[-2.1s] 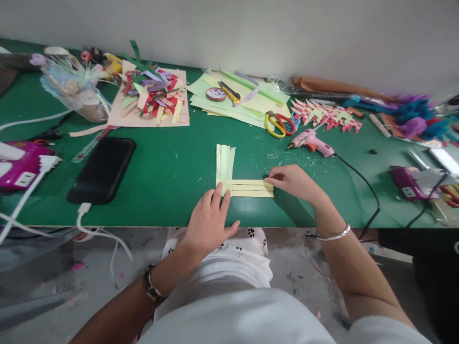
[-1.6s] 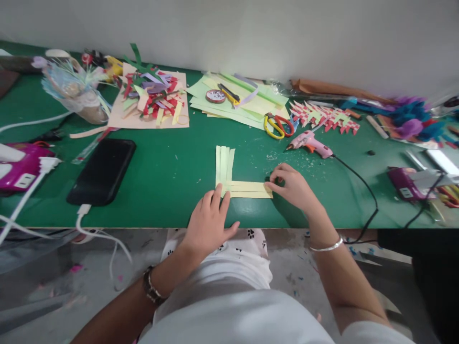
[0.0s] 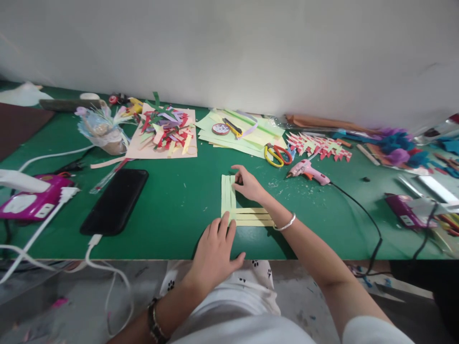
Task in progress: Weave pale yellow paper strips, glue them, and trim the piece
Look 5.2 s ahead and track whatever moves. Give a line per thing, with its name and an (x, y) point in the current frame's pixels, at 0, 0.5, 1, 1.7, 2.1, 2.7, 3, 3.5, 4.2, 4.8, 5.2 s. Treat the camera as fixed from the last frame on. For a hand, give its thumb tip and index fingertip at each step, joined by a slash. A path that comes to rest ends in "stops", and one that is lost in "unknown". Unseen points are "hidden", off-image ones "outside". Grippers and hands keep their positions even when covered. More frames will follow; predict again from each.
woven pale yellow paper strips: (237, 213) (236, 213) (233, 208) (236, 213) (236, 214) (236, 214) (236, 214) (236, 214) (231, 204) (237, 211) (236, 211)
left hand: (242, 249)/(234, 221) (241, 252)/(234, 222) (243, 262)/(234, 223) (232, 258)/(231, 228) (224, 243)/(224, 213) (236, 254)/(234, 227) (230, 243)/(231, 218) (219, 219)/(227, 211) (232, 217)/(227, 222) (224, 215)/(222, 224) (223, 216)/(224, 221)
right hand: (235, 185)/(230, 169) (243, 180)/(235, 167) (235, 239)/(234, 210) unknown

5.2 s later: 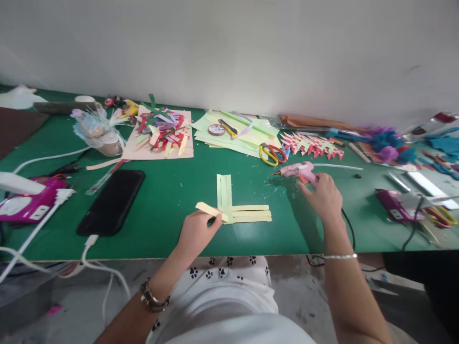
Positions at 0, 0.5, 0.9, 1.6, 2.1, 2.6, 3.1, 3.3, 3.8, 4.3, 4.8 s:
pink hot glue gun: (301, 171) (260, 200) (260, 201) (273, 202) (290, 204) (305, 204) (282, 167) (272, 167) stops
left hand: (219, 214)/(221, 219) (218, 216)/(222, 219) (219, 215)/(222, 217) (220, 215)/(222, 219) (220, 215)/(222, 220) (219, 215)/(222, 219) (219, 216)/(221, 219) (220, 216)/(221, 220) (227, 223)/(226, 223) stops
right hand: (300, 182)/(313, 177) (269, 215)/(271, 200) (269, 216)/(270, 203) (287, 216)/(285, 203) (302, 217)/(301, 205) (317, 220)/(316, 207) (282, 178)/(290, 173) (270, 175)/(280, 169) (233, 210)/(230, 211) (271, 213)/(267, 212) (271, 216)/(265, 215)

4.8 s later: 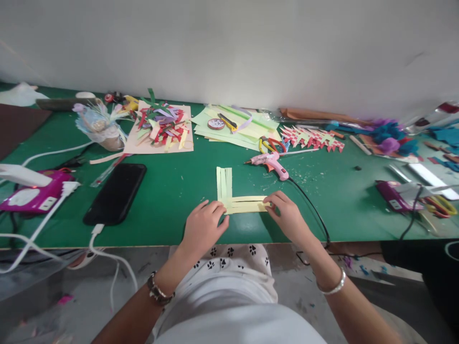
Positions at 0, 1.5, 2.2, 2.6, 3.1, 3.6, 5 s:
pink hot glue gun: (269, 161) (269, 161) (269, 161) (269, 161) (269, 161) (269, 161) (264, 175)
left hand: (225, 215)/(227, 215) (225, 218)/(227, 214) (223, 210)/(227, 211) (226, 208)/(230, 203) (228, 212)/(229, 208) (238, 203)/(225, 207) (220, 191)/(224, 203)
right hand: (269, 206)/(263, 206) (272, 210)/(270, 204) (247, 198)/(249, 198) (246, 199)/(247, 199) (256, 192)/(246, 193) (246, 190)/(243, 194) (269, 191)/(279, 178)

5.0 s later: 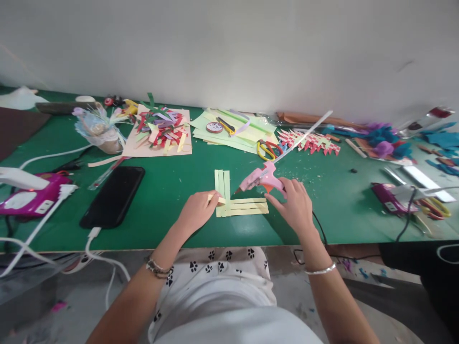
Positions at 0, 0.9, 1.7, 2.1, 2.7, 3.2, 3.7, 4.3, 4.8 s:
pink hot glue gun: (262, 178) (253, 183) (270, 184) (285, 185) (305, 176) (260, 154) stops
left hand: (218, 194)/(222, 206) (219, 195)/(223, 204) (219, 194)/(223, 205) (219, 194)/(222, 205) (218, 194)/(223, 205) (218, 195)/(220, 206) (228, 207)/(222, 208) (224, 208)/(223, 206) (223, 209)/(224, 206)
right hand: (267, 194)/(276, 181) (263, 197)/(268, 186) (283, 197)/(286, 188) (296, 199)/(300, 189) (309, 191)/(317, 182) (261, 164)/(271, 154) (219, 194)/(219, 195) (255, 195)/(253, 194) (261, 195)/(256, 194)

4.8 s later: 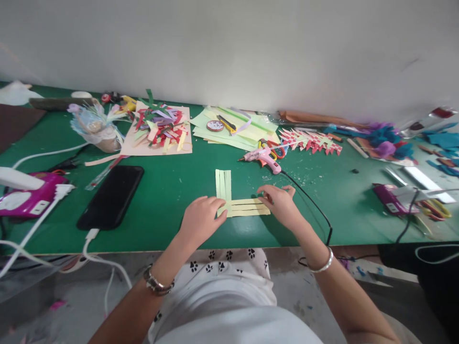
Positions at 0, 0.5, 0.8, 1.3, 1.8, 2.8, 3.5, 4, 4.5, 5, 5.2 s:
pink hot glue gun: (263, 157) (263, 157) (263, 157) (263, 157) (263, 157) (263, 157) (263, 157) (263, 157) (261, 156) (267, 150) (269, 149)
left hand: (224, 210)/(225, 207) (224, 210)/(225, 208) (224, 210)/(225, 208) (224, 210)/(225, 207) (223, 210)/(225, 208) (222, 214)/(221, 207) (224, 206)/(217, 200) (217, 196)/(215, 188) (228, 177)/(226, 165) (228, 174)/(227, 170) (228, 170)/(226, 170)
right hand: (263, 195)/(257, 195) (264, 196)/(260, 201) (261, 197)/(258, 197) (241, 214)/(238, 206) (259, 209)/(255, 205) (288, 195)/(284, 196) (274, 195)/(276, 199) (277, 178)/(281, 188) (267, 167)/(274, 162) (271, 162)/(271, 161) (273, 161)/(273, 158)

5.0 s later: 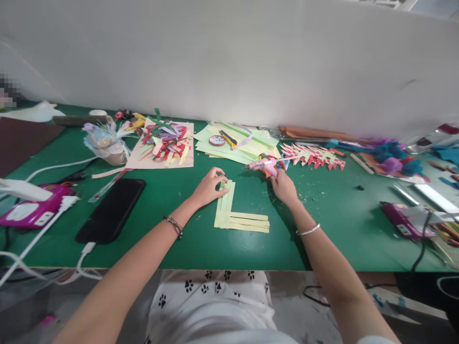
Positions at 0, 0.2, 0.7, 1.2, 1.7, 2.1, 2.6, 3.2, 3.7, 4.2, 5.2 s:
pink hot glue gun: (268, 165) (270, 165) (266, 164) (246, 182) (240, 188) (240, 187) (241, 182) (244, 174) (245, 167) (247, 162) (279, 183)
left hand: (228, 189)/(227, 184) (228, 185)/(226, 185) (215, 204)/(217, 208) (221, 236)/(225, 240) (220, 245)/(221, 250) (220, 247)/(220, 251) (220, 247)/(220, 253) (220, 248)/(220, 253) (221, 248)/(220, 252) (220, 247)/(221, 252) (218, 224)/(222, 227)
right hand: (272, 177)/(272, 176) (274, 176)/(274, 173) (266, 181)/(275, 168) (254, 196)/(256, 182) (249, 199)/(251, 188) (252, 196)/(251, 186) (254, 190)/(253, 181) (255, 182)/(256, 175) (254, 176)/(257, 172) (255, 172)/(259, 165) (271, 194)/(276, 181)

